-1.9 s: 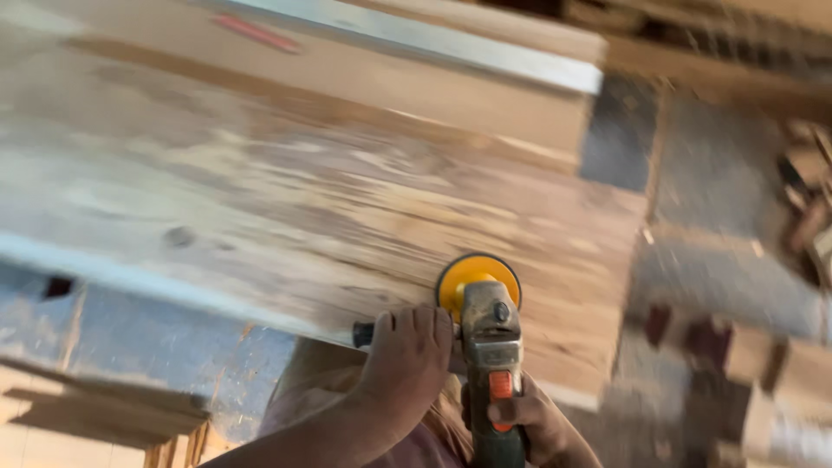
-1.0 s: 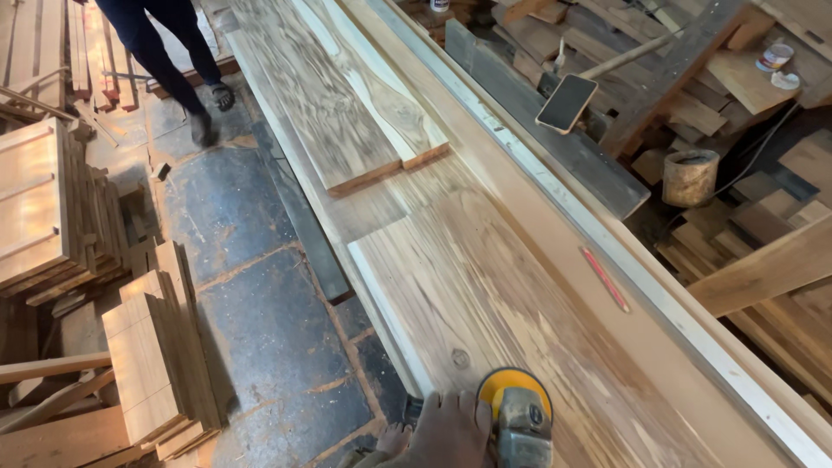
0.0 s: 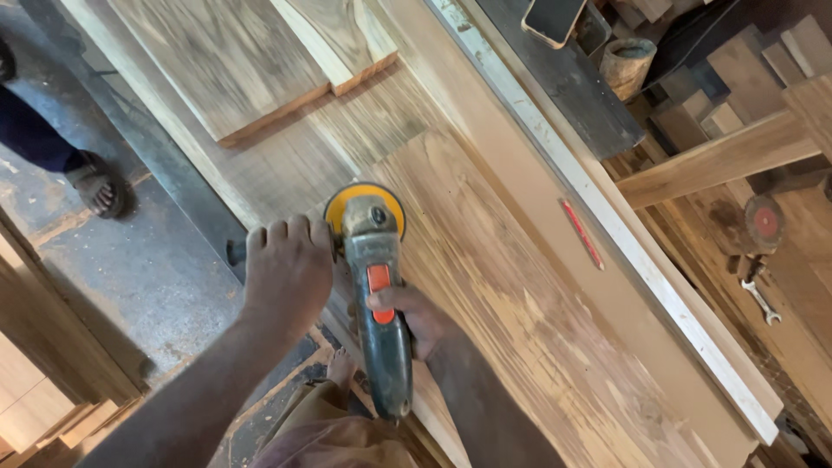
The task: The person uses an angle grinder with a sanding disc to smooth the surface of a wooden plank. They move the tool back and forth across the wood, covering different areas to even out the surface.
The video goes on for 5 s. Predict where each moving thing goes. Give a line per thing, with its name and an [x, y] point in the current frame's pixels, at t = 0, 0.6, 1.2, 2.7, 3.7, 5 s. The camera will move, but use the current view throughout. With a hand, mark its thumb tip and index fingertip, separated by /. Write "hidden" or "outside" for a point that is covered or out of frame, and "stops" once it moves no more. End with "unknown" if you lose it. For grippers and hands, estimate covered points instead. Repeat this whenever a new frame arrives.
angle grinder with yellow sanding disc: [374, 260] [417, 275] [468, 324] [418, 319] [418, 333] [311, 265]
left hand: [316, 251]/[315, 229] [371, 270]/[357, 248] [427, 312]/[414, 292] [364, 316]/[358, 291] [362, 332]/[356, 306] [249, 273]/[244, 265]
right hand: [373, 300]/[356, 297] [416, 317]/[401, 315] [468, 370]/[448, 350] [425, 366]/[413, 345] [427, 379]/[405, 354] [315, 306]/[310, 303]

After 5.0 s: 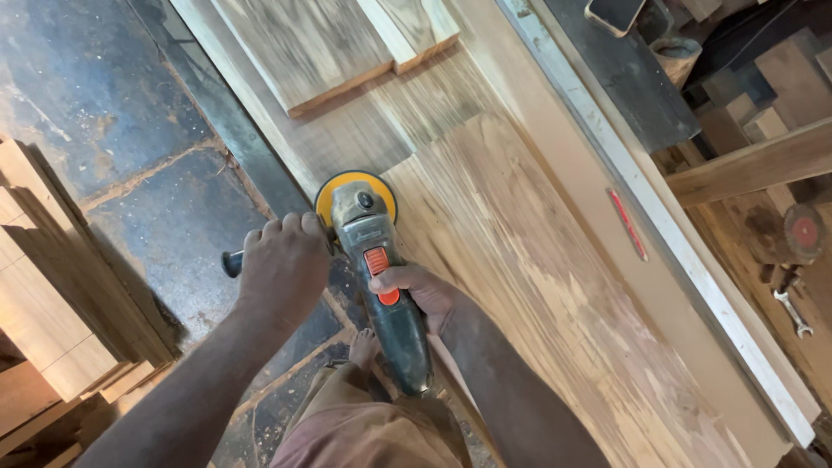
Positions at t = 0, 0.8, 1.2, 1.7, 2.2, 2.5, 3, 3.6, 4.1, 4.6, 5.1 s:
angle grinder with yellow sanding disc: [370, 243] [488, 395] [515, 440] outside outside outside outside outside outside [517, 428] [431, 218]
left hand: [313, 245]/[308, 237] [433, 384]/[431, 362] [457, 424]/[456, 398] outside outside outside outside outside outside [480, 426]/[475, 407] [375, 208]/[369, 195]
right hand: [375, 283]/[365, 280] [496, 450]/[469, 412] outside/[496, 454] outside outside outside outside outside outside outside/[487, 455] [431, 261]/[410, 256]

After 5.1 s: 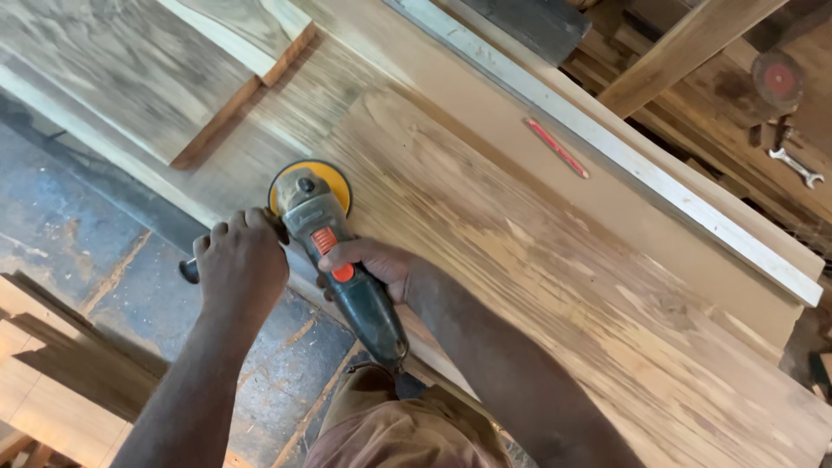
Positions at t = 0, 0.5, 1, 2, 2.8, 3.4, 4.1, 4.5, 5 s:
angle grinder with yellow sanding disc: [321, 226] [421, 273] [483, 328] [571, 410] outside outside outside outside outside
left hand: [267, 237]/[258, 228] [366, 273]/[358, 264] [429, 323]/[422, 310] [518, 401]/[511, 388] [585, 464]/[579, 455] outside outside outside outside
right hand: [325, 264]/[319, 266] [430, 319]/[414, 305] [493, 379]/[475, 352] [591, 467]/[556, 425] outside outside outside outside outside

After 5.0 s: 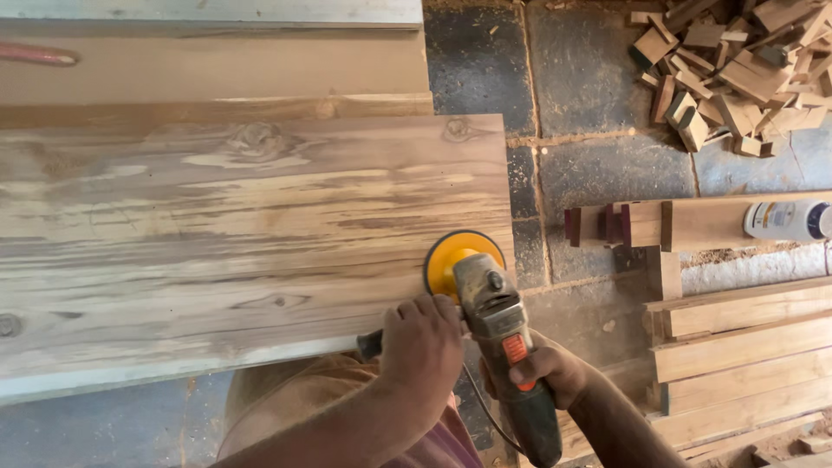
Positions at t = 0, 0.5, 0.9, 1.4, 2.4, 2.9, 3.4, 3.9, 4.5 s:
angle grinder with yellow sanding disc: [501, 326] [505, 301] [320, 313] outside outside outside outside outside [107, 280]
left hand: [444, 332]/[431, 314] [460, 295]/[446, 271] [255, 335]/[246, 326] outside outside outside outside outside [36, 295]/[17, 294]
right hand: [518, 377]/[485, 357] [509, 347]/[473, 327] [343, 359]/[324, 335] outside/[40, 344] outside outside outside/[4, 299] outside/[33, 320] [114, 332]/[139, 311]

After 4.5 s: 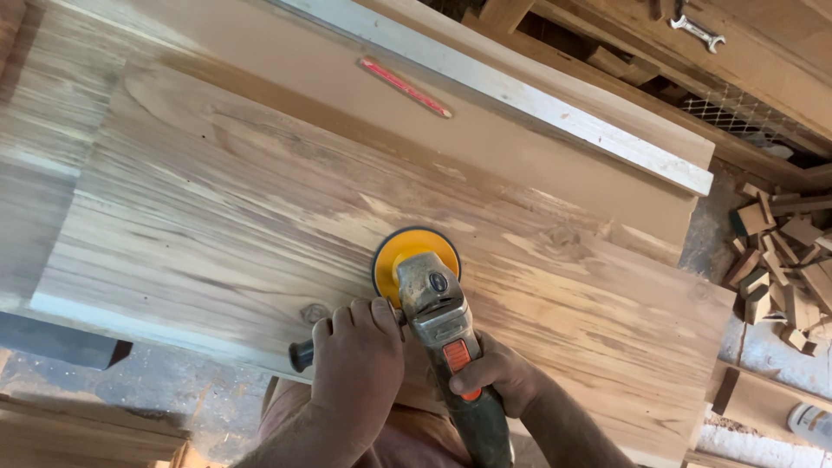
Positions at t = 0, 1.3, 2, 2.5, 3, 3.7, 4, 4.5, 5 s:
angle grinder with yellow sanding disc: [446, 333] [567, 380] [635, 406] [665, 426] [731, 439] [641, 432] [559, 408] [323, 351] [121, 261]
left hand: [391, 325]/[378, 319] [513, 376]/[505, 368] [585, 399]/[575, 385] [556, 421]/[544, 375] [492, 358]/[461, 305] [369, 352]/[313, 311] [342, 385]/[330, 365] [204, 396]/[200, 373] outside
right hand: [463, 384]/[436, 355] [587, 428]/[544, 395] [662, 460]/[612, 425] outside/[648, 444] outside/[694, 446] outside/[601, 451] [575, 466]/[530, 434] [346, 402]/[330, 381] [128, 318]/[141, 308]

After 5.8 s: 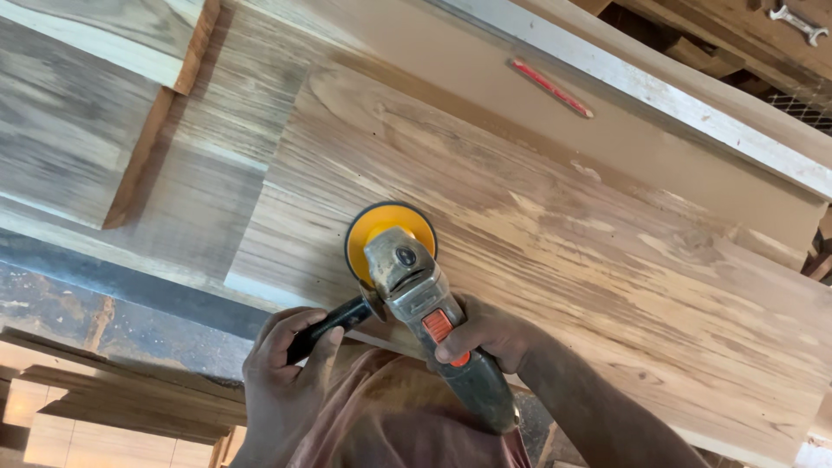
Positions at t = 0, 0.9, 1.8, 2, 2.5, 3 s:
angle grinder with yellow sanding disc: [424, 304] [532, 349] [635, 405] [658, 416] [706, 429] [761, 451]
left hand: [337, 332]/[322, 317] [451, 363]/[436, 345] [560, 411]/[542, 390] [577, 417]/[561, 396] [495, 388]/[494, 353] [455, 396]/[464, 351]
right hand: [443, 356]/[417, 324] [557, 407]/[517, 367] [664, 461]/[605, 410] outside/[635, 433] outside/[685, 444] outside/[728, 461]

